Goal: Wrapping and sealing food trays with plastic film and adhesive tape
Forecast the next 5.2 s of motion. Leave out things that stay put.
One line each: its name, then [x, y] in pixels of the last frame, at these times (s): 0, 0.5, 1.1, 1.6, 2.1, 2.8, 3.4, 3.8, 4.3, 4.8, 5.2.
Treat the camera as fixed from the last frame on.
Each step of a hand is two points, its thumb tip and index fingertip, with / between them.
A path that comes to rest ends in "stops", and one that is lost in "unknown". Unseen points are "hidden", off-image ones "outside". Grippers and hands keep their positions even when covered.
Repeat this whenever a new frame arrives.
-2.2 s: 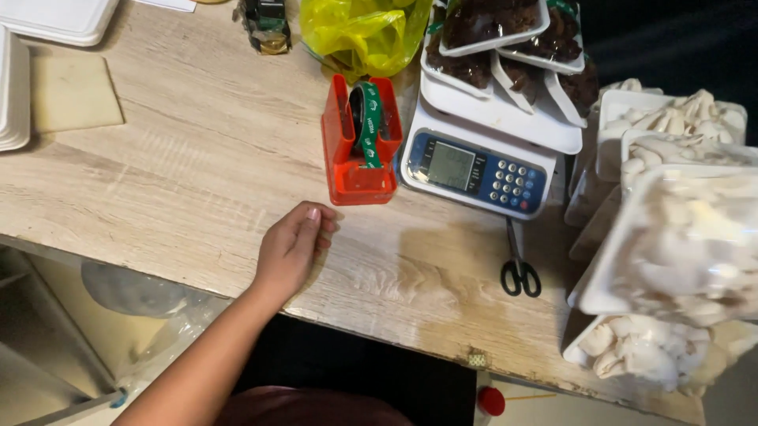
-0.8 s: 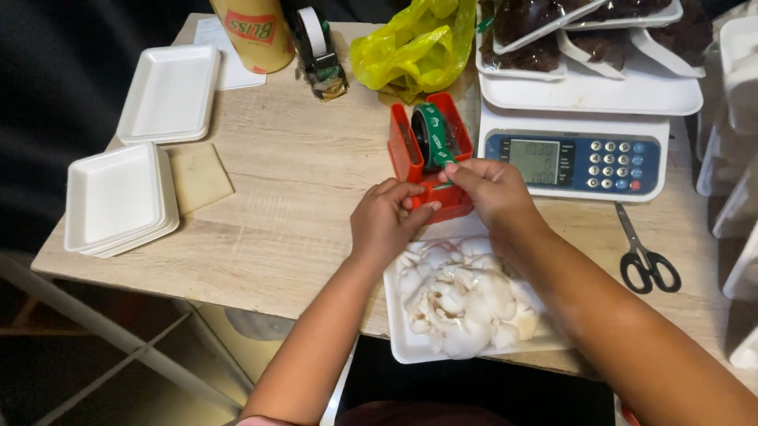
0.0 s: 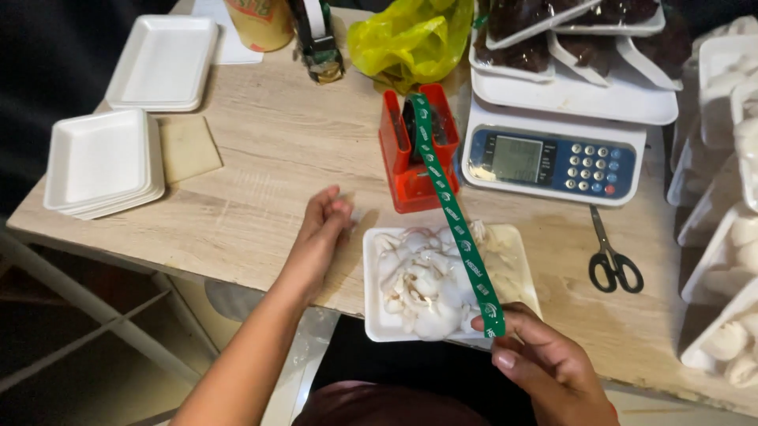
wrapped tray of white mushrooms: [448, 284] [459, 285] [443, 253] [444, 251] [446, 248] [450, 259] [457, 262] [462, 263] [455, 260] [453, 254] [437, 257]
left hand: [354, 214]/[347, 194] [387, 239]/[406, 251] [357, 219]/[388, 222] [355, 220]/[385, 223] [356, 219]/[389, 221] [357, 225]/[402, 223] [360, 227]/[407, 228] [363, 229]/[407, 228] [357, 226]/[403, 226] [347, 220]/[399, 219] [350, 224]/[396, 219]
right hand: [496, 352]/[474, 328] [507, 355]/[493, 338] [479, 374]/[459, 334] [488, 338]/[456, 335] [492, 363]/[466, 349] [483, 372]/[460, 347] [470, 366]/[450, 352] [463, 332]/[443, 335] [449, 321]/[447, 348] [568, 279]/[562, 287] [449, 175]/[451, 192]

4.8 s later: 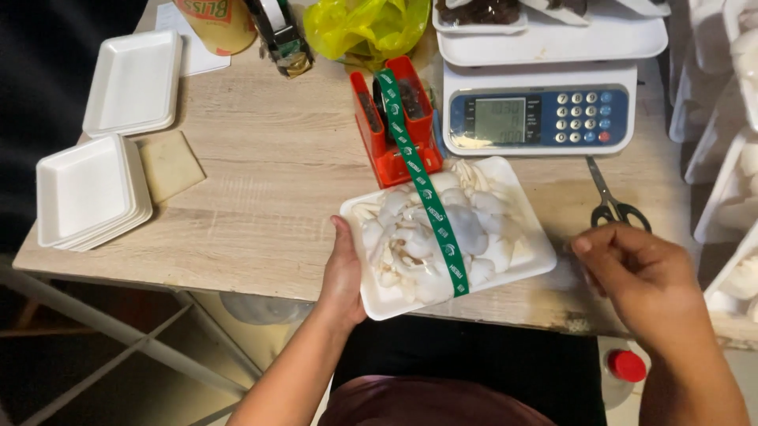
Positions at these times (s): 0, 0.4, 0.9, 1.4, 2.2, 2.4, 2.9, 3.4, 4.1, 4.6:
wrapped tray of white mushrooms: [444, 237] [435, 243] [434, 247] [439, 258] [438, 261] [437, 261] [437, 261] [429, 255] [444, 289] [208, 114]
left hand: [334, 216]/[390, 207] [339, 220]/[388, 208] [347, 220]/[390, 210] [348, 230]/[383, 223] [348, 229]/[386, 223] [349, 228]/[387, 222] [348, 227]/[385, 219] [345, 248]/[385, 215] [297, 266]/[358, 238] [140, 161]/[168, 123]
right hand: [569, 246]/[563, 255] [433, 155]/[439, 172] [411, 155]/[415, 176] [413, 167]/[421, 195] [410, 161]/[415, 180] [413, 161]/[411, 173] [411, 167]/[415, 182] [421, 185]/[417, 198] [556, 181]/[539, 165] [644, 290]/[622, 271]

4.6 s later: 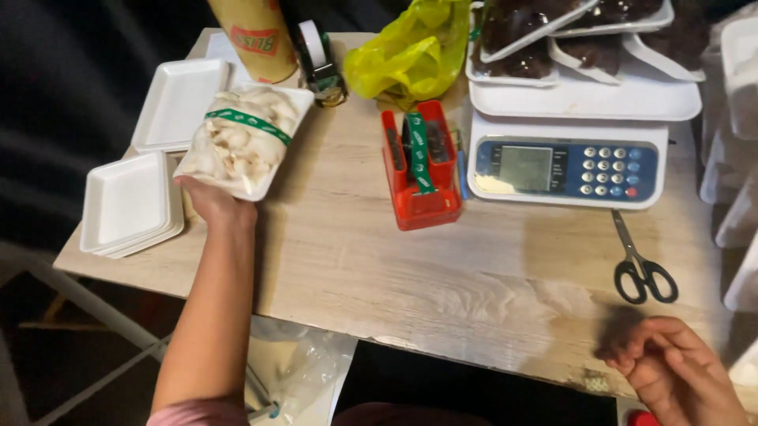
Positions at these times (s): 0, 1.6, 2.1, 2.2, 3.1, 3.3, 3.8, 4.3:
wrapped tray of white mushrooms: [245, 138] [284, 125] stops
wrapped tray of white mushrooms: [746, 361] [746, 361] [746, 361] [700, 352] [466, 305] stops
left hand: [179, 177]/[207, 143] [317, 194]/[288, 145] [411, 267]/[404, 237] [410, 265]/[403, 239] [395, 232]/[385, 208] [415, 218]/[396, 195] [394, 144]/[392, 135] [393, 149]/[393, 141]
right hand: [665, 354]/[642, 331] outside unknown

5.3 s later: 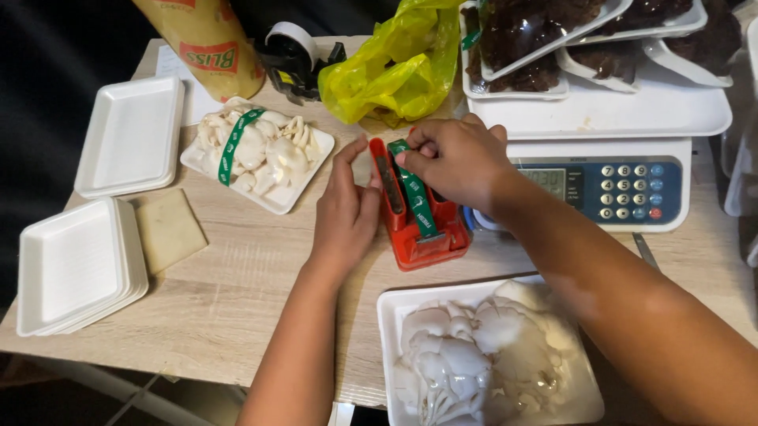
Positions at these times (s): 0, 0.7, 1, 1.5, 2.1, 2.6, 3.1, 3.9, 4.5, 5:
wrapped tray of white mushrooms: [488, 355] [488, 355] [488, 355] [488, 355] [488, 355] [488, 355] [509, 354] [456, 328] [461, 324] [466, 322]
roll of green printed tape: [409, 175] [405, 179] [405, 179] [409, 176] [422, 182] [430, 204] [434, 212] [430, 198] stops
left hand: [376, 189]/[365, 146] [386, 190]/[366, 142] [383, 189]/[359, 146] [412, 267]/[401, 242] [420, 259]/[408, 246] [408, 273]/[394, 252] [410, 305]/[434, 316] [351, 306]/[392, 298] [355, 300]/[400, 296] [357, 297]/[405, 294]
right hand: [403, 159]/[409, 153] [429, 175]/[437, 173] [444, 235]/[439, 234] [425, 224]/[418, 233] [501, 381]/[482, 380] outside outside outside outside outside

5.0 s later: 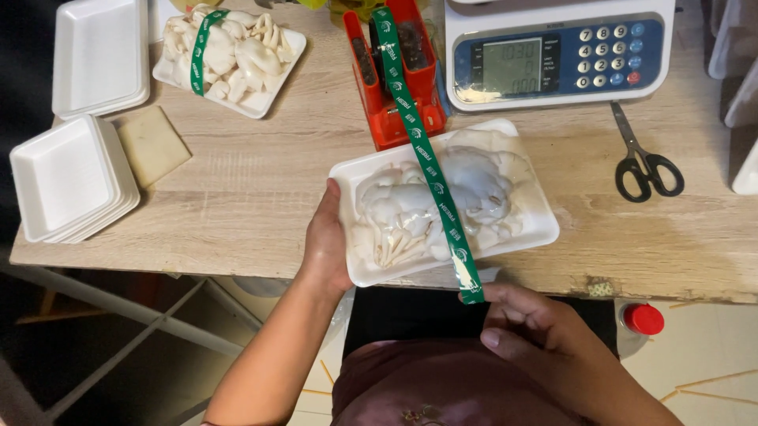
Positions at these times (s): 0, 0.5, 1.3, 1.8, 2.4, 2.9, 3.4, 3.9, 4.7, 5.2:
wrapped tray of white mushrooms: [442, 204] [447, 201] [430, 199] [421, 202] [419, 200] [423, 201] [433, 211] [455, 252] [225, 55] [229, 57]
left hand: [332, 179]/[381, 178] [345, 181]/[388, 176] [326, 171]/[362, 165] [332, 167]/[366, 160] [330, 166]/[367, 161] [336, 169]/[371, 160] [335, 181]/[368, 169] [320, 214]/[368, 193] outside [193, 136]/[203, 140]
right hand: [486, 332]/[464, 300] [464, 269]/[452, 270] [464, 139]/[464, 134] [412, 107]/[425, 132] [412, 112]/[413, 126] [413, 117]/[411, 123] [438, 132]/[435, 136] [494, 163]/[481, 146] [694, 267]/[682, 249] [663, 248]/[643, 232]

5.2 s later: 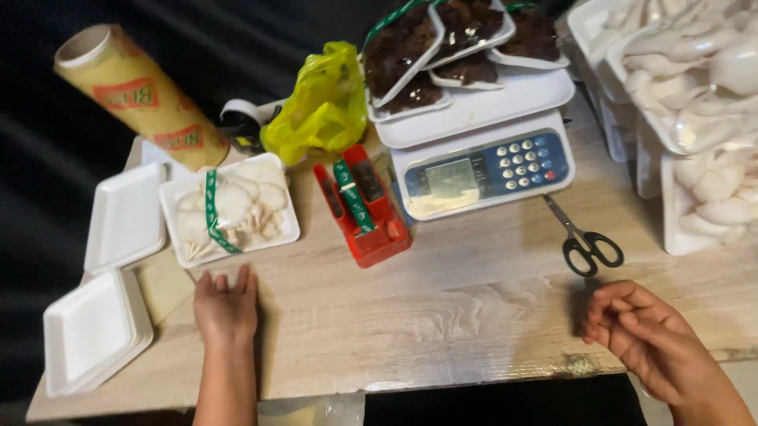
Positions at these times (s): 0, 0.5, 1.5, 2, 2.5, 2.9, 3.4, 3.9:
wrapped tray of white mushrooms: [230, 209] [228, 196] [193, 222] [181, 248] [159, 276] stops
wrapped tray of white mushrooms: [693, 77] [693, 77] outside [684, 129] [597, 218] [526, 289] stops
yellow plastic bag: [320, 109] [320, 109] [320, 109] [320, 109] [320, 109] [322, 130] [331, 127] [330, 128]
left hand: [202, 272]/[211, 272] [230, 237]/[243, 233] [158, 265]/[171, 238] [135, 289]/[163, 261] [181, 236]/[111, 258] [266, 195]/[263, 189] [302, 194]/[292, 191] [294, 198]/[277, 160]
right hand: [622, 313]/[602, 300] [629, 305]/[613, 293] outside unknown

